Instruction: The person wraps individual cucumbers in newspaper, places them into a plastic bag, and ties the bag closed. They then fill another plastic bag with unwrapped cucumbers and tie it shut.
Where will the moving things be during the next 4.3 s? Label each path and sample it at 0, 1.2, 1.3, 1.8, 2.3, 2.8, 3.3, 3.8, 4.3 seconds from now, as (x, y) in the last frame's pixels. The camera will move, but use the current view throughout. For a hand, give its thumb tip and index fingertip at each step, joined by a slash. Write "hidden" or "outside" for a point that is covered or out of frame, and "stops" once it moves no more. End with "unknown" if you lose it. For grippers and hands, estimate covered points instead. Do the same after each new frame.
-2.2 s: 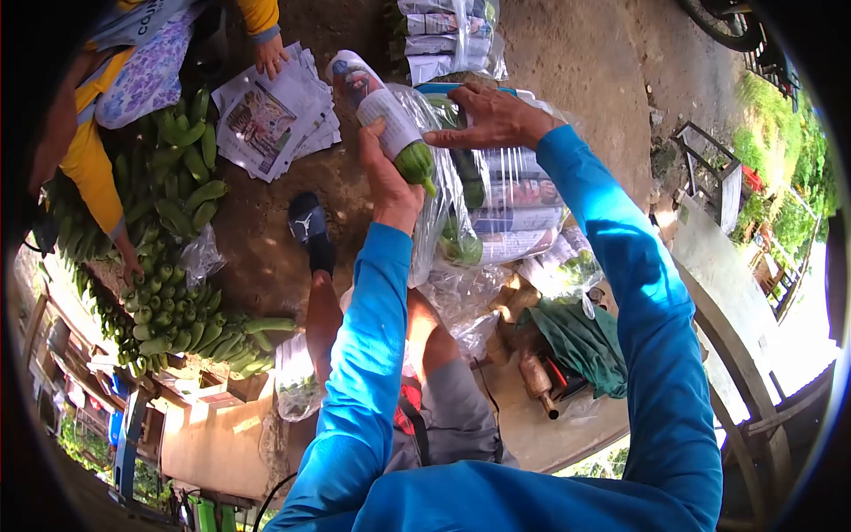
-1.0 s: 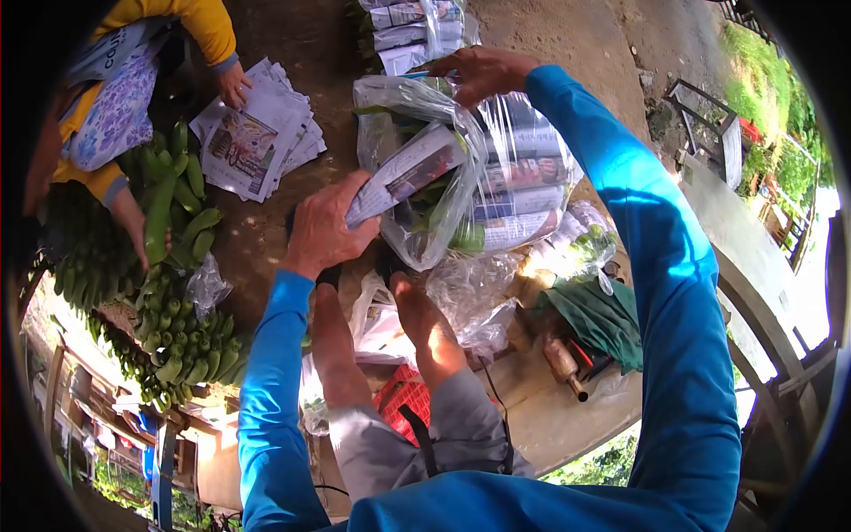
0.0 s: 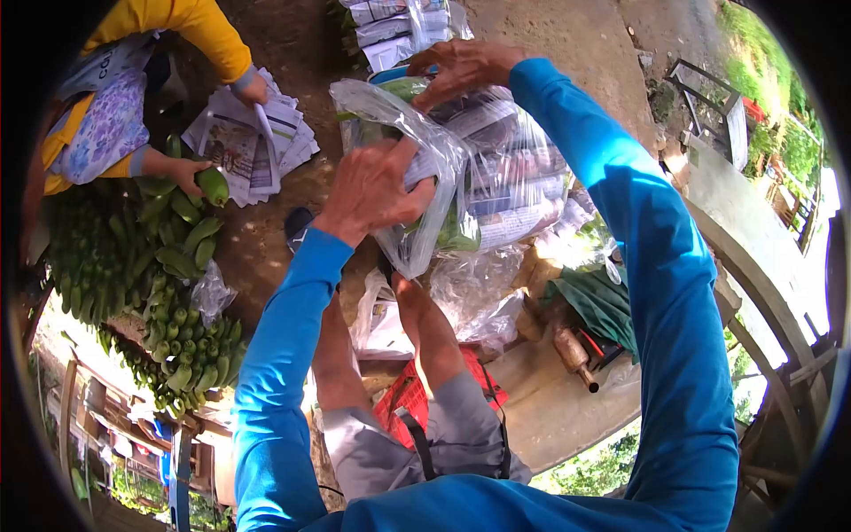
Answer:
newspaper-wrapped cucumber: (418, 165) (494, 138) (501, 134) (504, 132) hidden hidden hidden hidden hidden
clear plastic bag of wrapped cucumbers: (472, 166) (476, 146) (478, 146) (475, 146) (475, 149) (461, 145) (452, 150) stops
left hand: (426, 174)/(421, 144) (455, 154)/(447, 133) (484, 149)/(470, 137) (439, 161)/(447, 126) (390, 104)/(424, 98) (268, 253)/(290, 248) (307, 312)/(326, 310) (310, 307)/(329, 306) (310, 303)/(330, 304)
right hand: (421, 107)/(418, 72) (446, 249)/(448, 246) (445, 249)/(449, 247) (464, 231)/(458, 220) (438, 218)/(430, 213) (460, 237)/(450, 224) (385, 384)/(386, 356) (382, 374)/(382, 355) (505, 270)/(516, 271)

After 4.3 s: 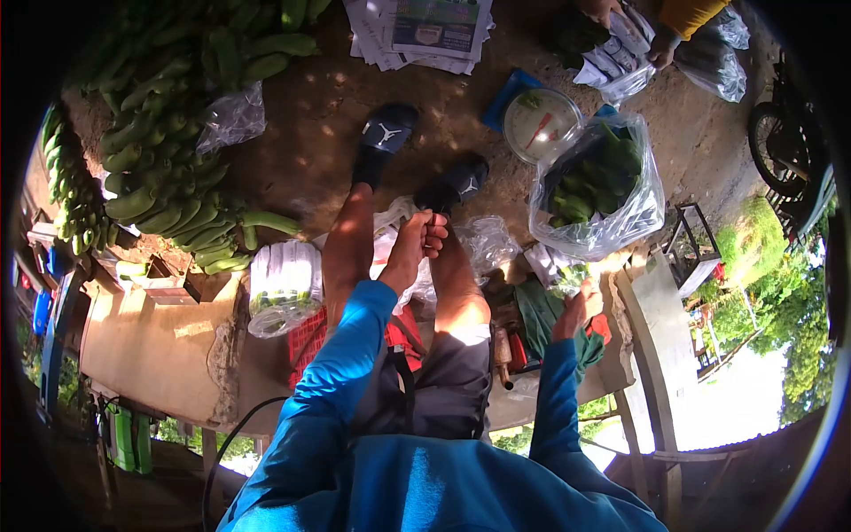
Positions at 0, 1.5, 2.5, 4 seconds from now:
clear plastic bag of wrapped cucumbers: (597, 182) (597, 182) (608, 192) (594, 370)
left hand: (428, 207)/(444, 219) (442, 201)/(454, 213) (552, 125)/(552, 124) (588, 380)/(566, 402)
right hand: (587, 277)/(582, 280) (606, 255)/(623, 245) (630, 216)/(623, 210) (615, 381)/(609, 374)

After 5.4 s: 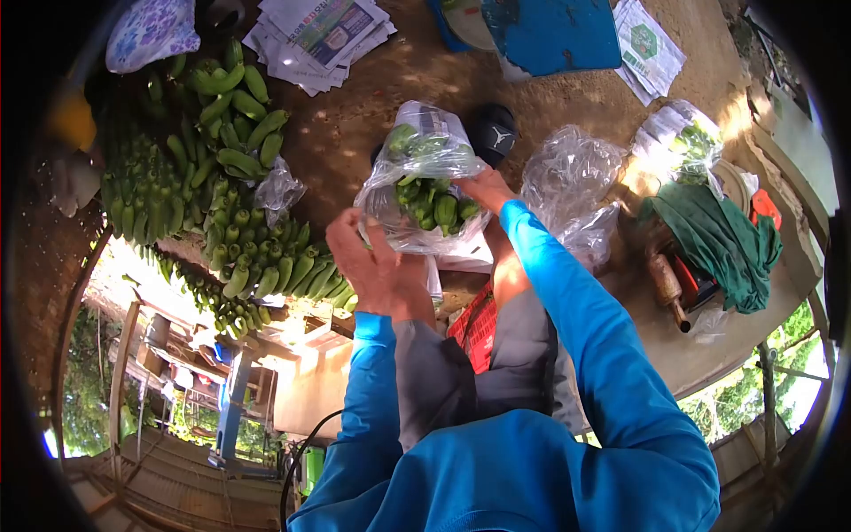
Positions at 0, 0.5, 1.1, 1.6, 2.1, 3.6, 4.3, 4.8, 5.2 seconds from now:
clear plastic bag of wrapped cucumbers: (425, 180) (429, 172) (414, 172) (403, 171) (406, 169) (427, 172) (411, 161) (425, 171) (440, 157)
left hand: (370, 216)/(357, 213) (442, 176)/(425, 167) (460, 181)/(443, 163) (430, 177)/(416, 168) (441, 167)/(436, 166) (439, 179)/(428, 157) (433, 171)/(425, 167) (353, 193)/(362, 191) (417, 174)/(423, 192)
right hand: (452, 173)/(464, 158) (493, 129)/(477, 143) (446, 147)/(450, 129) (436, 112)/(447, 113) (444, 108)/(449, 109) (444, 140)/(456, 119) (446, 133)/(468, 128) (451, 146)/(458, 127) (438, 129)/(432, 132)

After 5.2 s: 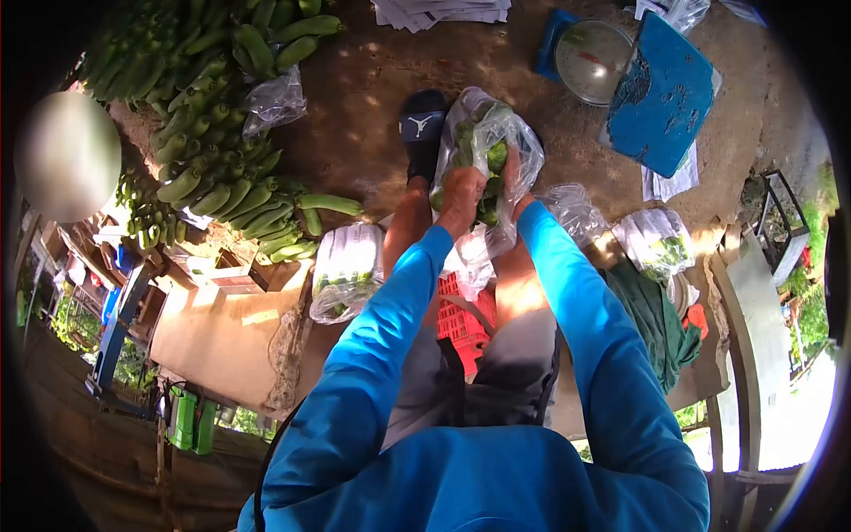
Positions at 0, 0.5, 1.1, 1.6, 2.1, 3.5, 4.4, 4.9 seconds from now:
clear plastic bag of wrapped cucumbers: (484, 160) (492, 164) (503, 153) (502, 145) (498, 151) (502, 155) (521, 164) (511, 163)
left hand: (476, 170)/(471, 190) (465, 182)/(459, 197) (478, 233)/(475, 217) (520, 220)/(532, 205) (494, 248)/(498, 233) (454, 215)/(447, 206) (491, 191)/(485, 184) (486, 160)/(466, 155)
right hand: (505, 136)/(487, 132) (557, 165)/(526, 170) (457, 184)/(455, 185) (453, 172)/(453, 173) (437, 173)/(447, 178) (484, 209)/(490, 192) (470, 206)/(476, 197) (470, 198)/(479, 190)

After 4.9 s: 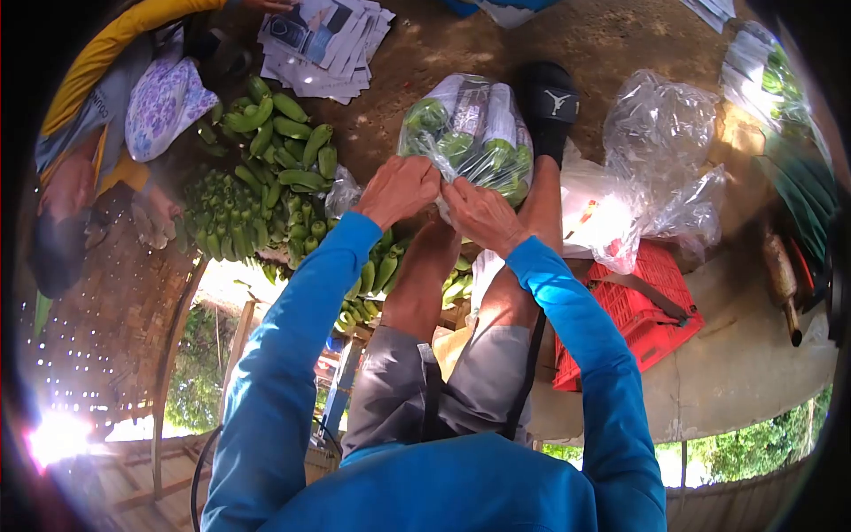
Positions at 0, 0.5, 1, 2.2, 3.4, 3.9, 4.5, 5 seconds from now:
clear plastic bag of wrapped cucumbers: (467, 137) (463, 145) (447, 142) (411, 162) (416, 166) (414, 153) (433, 138) (447, 134)
left hand: (428, 163)/(414, 172) (431, 163)/(415, 179) (416, 212)/(419, 209) (447, 231)/(437, 211) (420, 241)/(426, 234) (432, 220)/(428, 236) (428, 224)/(430, 236) (452, 253)/(459, 237)
right hand: (456, 201)/(452, 190) (452, 205)/(438, 189) (464, 210)/(468, 200) (434, 191)/(446, 198) (467, 189)/(481, 182) (459, 137)/(478, 159) (484, 153)/(486, 171) (479, 183)/(471, 185)

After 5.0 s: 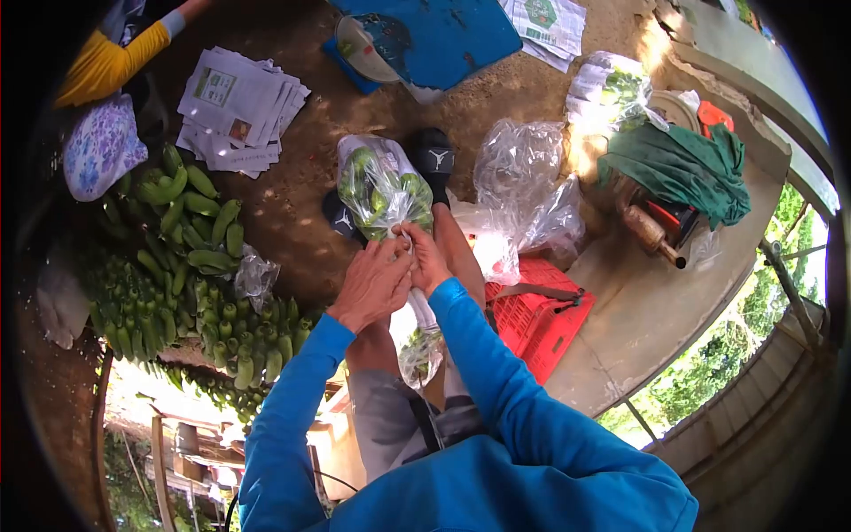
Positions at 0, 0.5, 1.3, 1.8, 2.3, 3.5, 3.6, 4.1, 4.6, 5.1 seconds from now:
clear plastic bag of wrapped cucumbers: (383, 186) (391, 184) (398, 175) (398, 174) (395, 173) (397, 185) stops
left hand: (405, 274)/(407, 261) (424, 192)/(412, 193) (404, 222)/(414, 212) (401, 222)/(412, 210) (408, 219)/(410, 209) (406, 239)/(401, 238) (404, 237)/(399, 239) (397, 227)/(397, 229) (389, 229)/(396, 237) (408, 229)/(404, 245)
right hand: (405, 223)/(398, 226) (407, 227)/(399, 232) (411, 222)/(404, 232) (412, 221)/(418, 220) (419, 216)/(429, 202) (420, 227)/(416, 238) (417, 227)/(413, 239) (415, 245)/(412, 227) (421, 240)/(415, 224) (421, 229)/(423, 240)

